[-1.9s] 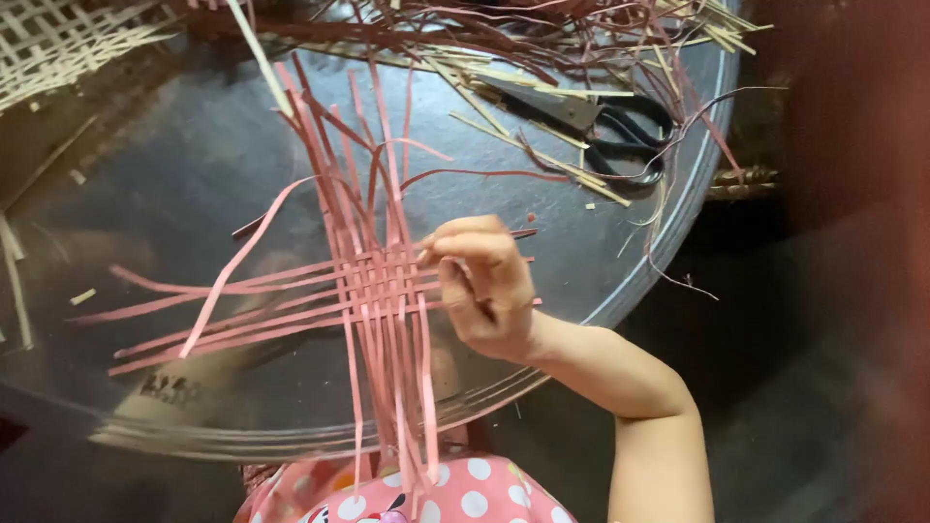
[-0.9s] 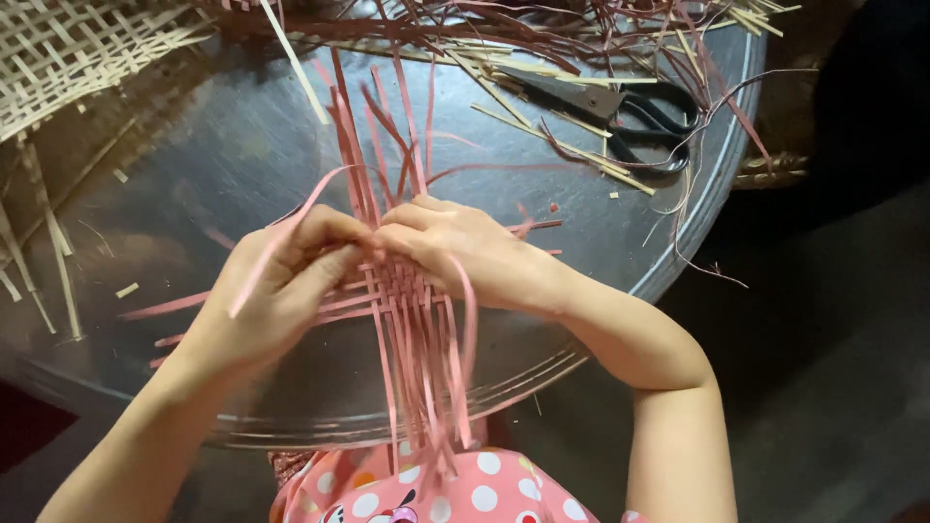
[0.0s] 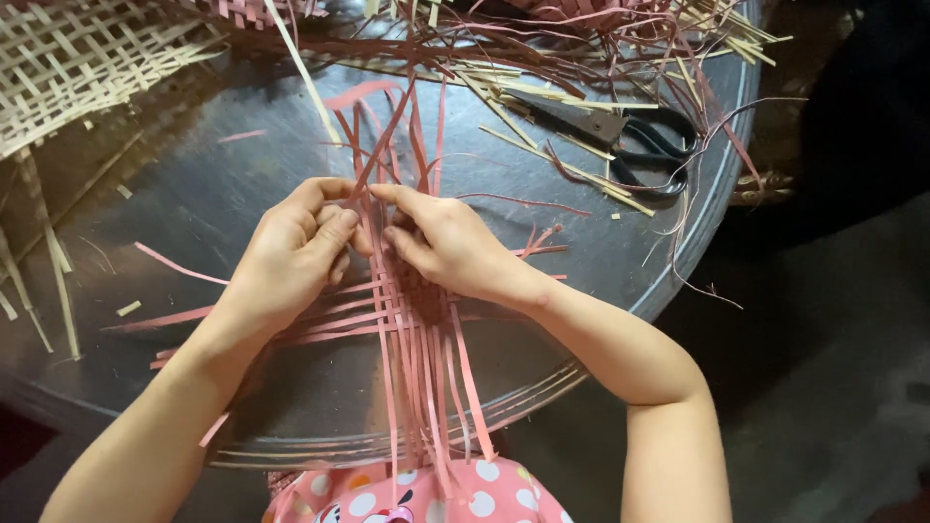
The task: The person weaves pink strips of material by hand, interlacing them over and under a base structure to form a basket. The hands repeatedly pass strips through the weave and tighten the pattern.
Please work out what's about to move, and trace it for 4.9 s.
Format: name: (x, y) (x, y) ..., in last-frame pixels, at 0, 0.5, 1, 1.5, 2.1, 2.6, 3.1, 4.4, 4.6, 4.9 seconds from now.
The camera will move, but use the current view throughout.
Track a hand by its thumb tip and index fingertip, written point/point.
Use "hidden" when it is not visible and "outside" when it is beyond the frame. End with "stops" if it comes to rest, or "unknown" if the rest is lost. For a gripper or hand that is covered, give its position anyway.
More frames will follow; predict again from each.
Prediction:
long pink weaving strip: (298, 266) (302, 269) (304, 269) (311, 269) (322, 270) (325, 259) (323, 261) (331, 254) stops
left hand: (346, 212)/(362, 192) (354, 220)/(370, 218) (359, 225)/(366, 223) (365, 227)/(373, 224) (374, 239)/(385, 237) (358, 222)/(372, 231) (366, 223)/(374, 226) stops
right hand: (392, 235)/(370, 191) (375, 227)/(375, 214) (393, 246)/(379, 249) (415, 236)/(392, 236) (379, 205)/(372, 158) (402, 204)/(402, 195) (412, 241)/(386, 221) (410, 224)/(393, 201) (401, 213)/(393, 203) (408, 218)/(398, 205)

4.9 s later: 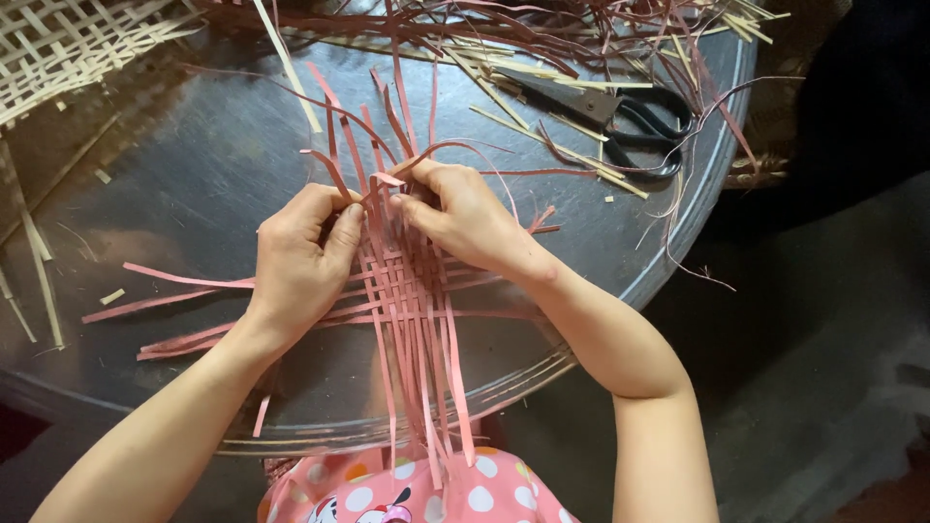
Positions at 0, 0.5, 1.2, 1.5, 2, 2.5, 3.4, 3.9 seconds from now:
right hand: (396, 201)/(385, 188) (391, 201)/(385, 195) (398, 202)/(389, 197) (398, 202)/(389, 200) (399, 204)/(391, 202) (397, 203)/(391, 198) (403, 212)/(399, 181) (406, 204)/(402, 158)

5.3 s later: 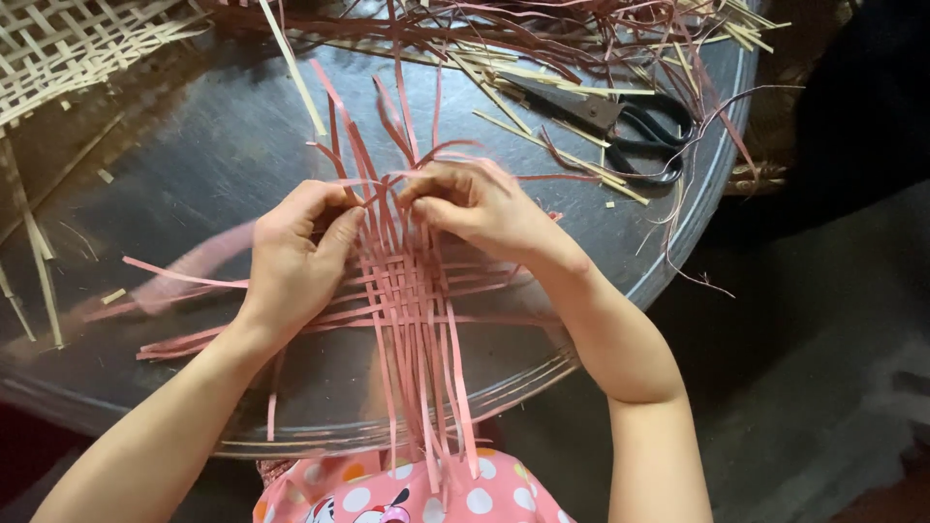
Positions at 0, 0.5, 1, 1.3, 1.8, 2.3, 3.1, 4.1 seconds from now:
right hand: (411, 210)/(399, 208) (427, 209)/(411, 198) (416, 209)/(423, 201) (413, 221)/(423, 215) (419, 227)/(425, 221) (437, 218)/(431, 197) (420, 173)/(407, 161) (441, 183)/(402, 135)

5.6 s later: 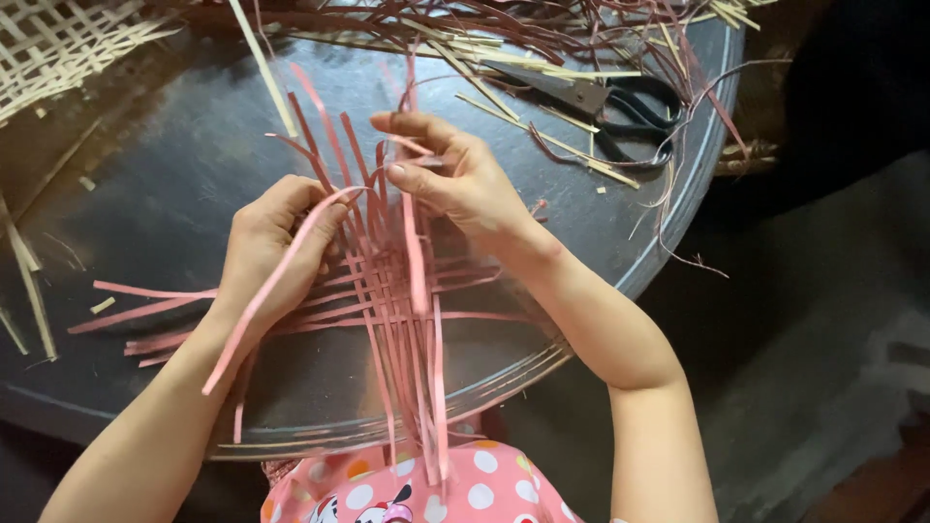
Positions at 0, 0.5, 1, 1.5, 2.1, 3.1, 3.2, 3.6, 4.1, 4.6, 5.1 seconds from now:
pink woven basket base: (392, 288) (403, 282) (392, 290) (394, 293) (387, 295) (391, 302) (387, 307) (393, 314) (394, 316) (389, 311) (398, 310)
long pink weaving strip: (302, 225) (313, 219) (302, 220) (285, 232) (277, 232) (298, 230) (297, 234) (317, 236) (329, 240) (323, 237) (339, 230)
left hand: (341, 207)/(347, 211) (334, 201)/(337, 200) (333, 211)/(338, 203) (306, 232)/(314, 230) (323, 230)/(311, 233) (366, 234)/(359, 193) (378, 246)/(367, 188) (381, 231)/(373, 225) (386, 218)/(380, 225) (381, 231)/(378, 229) (383, 212)/(384, 225)
right hand: (383, 166)/(380, 111) (411, 160)/(409, 152) (412, 172)/(422, 182) (434, 198)/(446, 201) (417, 192)/(423, 203) (397, 202)/(415, 205) (389, 205)/(407, 211) (390, 213)/(407, 216) (384, 201)/(399, 212) (397, 206)/(414, 213) (398, 211)/(412, 215)

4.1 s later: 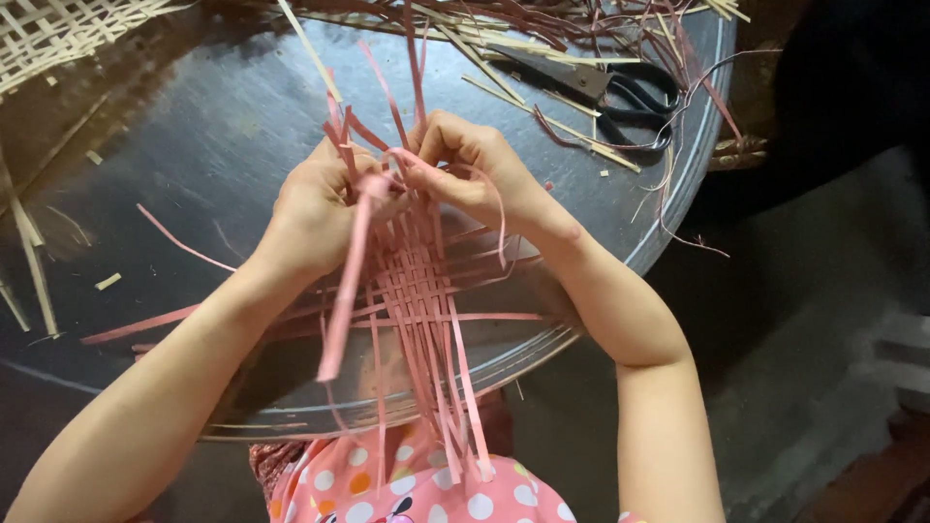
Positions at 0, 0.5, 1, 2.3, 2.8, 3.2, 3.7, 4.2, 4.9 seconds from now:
long pink weaving strip: (346, 203) (339, 202) (355, 195) (350, 198) (335, 212) (296, 216) (298, 230) (291, 245) (278, 247)
left hand: (402, 183)/(395, 190) (396, 198)/(392, 197) (398, 178)/(399, 191) (396, 185)/(370, 221) (397, 204)/(391, 200) (327, 226)/(367, 169) (366, 214)/(376, 182) (369, 423)/(384, 337) (371, 319)/(367, 272)
right hand: (402, 163)/(415, 176) (413, 171)/(429, 179) (414, 177)/(427, 181) (428, 177)/(446, 180) (445, 189)/(430, 171) (447, 196)/(449, 196) (452, 200)/(451, 203) (453, 204)/(449, 201) (455, 207)/(452, 202)

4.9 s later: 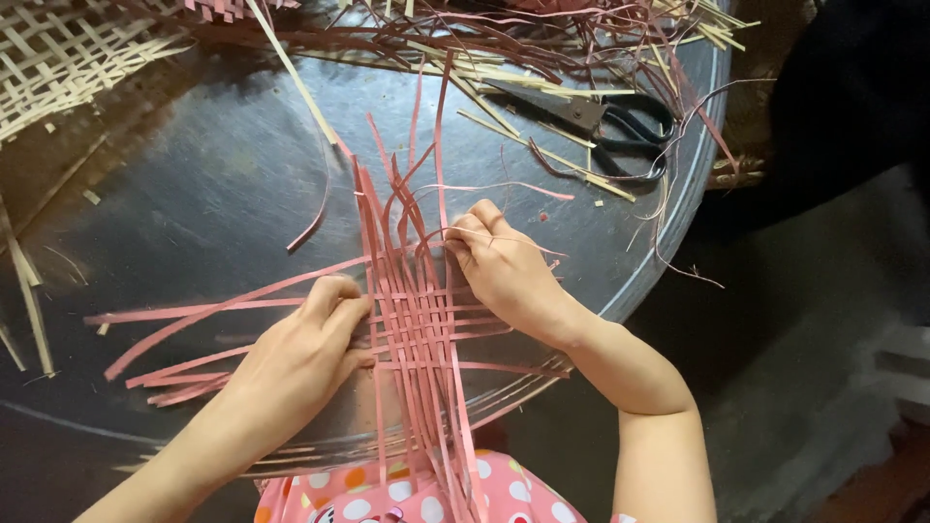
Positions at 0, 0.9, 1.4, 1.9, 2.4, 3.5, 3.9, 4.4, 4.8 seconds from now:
long pink weaving strip: (276, 286) (277, 289) (317, 283) (342, 286) stops
left hand: (368, 358)/(364, 312) (375, 362)/(383, 282) (377, 353)/(383, 286) (380, 353)/(382, 284) (371, 351)/(380, 286) (382, 350)/(383, 311) (386, 370)/(384, 321) (373, 375)/(370, 359) (379, 370)/(381, 351)
right hand: (453, 244)/(451, 238) (466, 258)/(467, 263) (522, 277)/(515, 282) (581, 265)/(567, 260) (423, 374)/(423, 339) (421, 317)/(402, 298) (428, 348)/(402, 301) (468, 385)/(427, 326) (447, 356)/(428, 328)

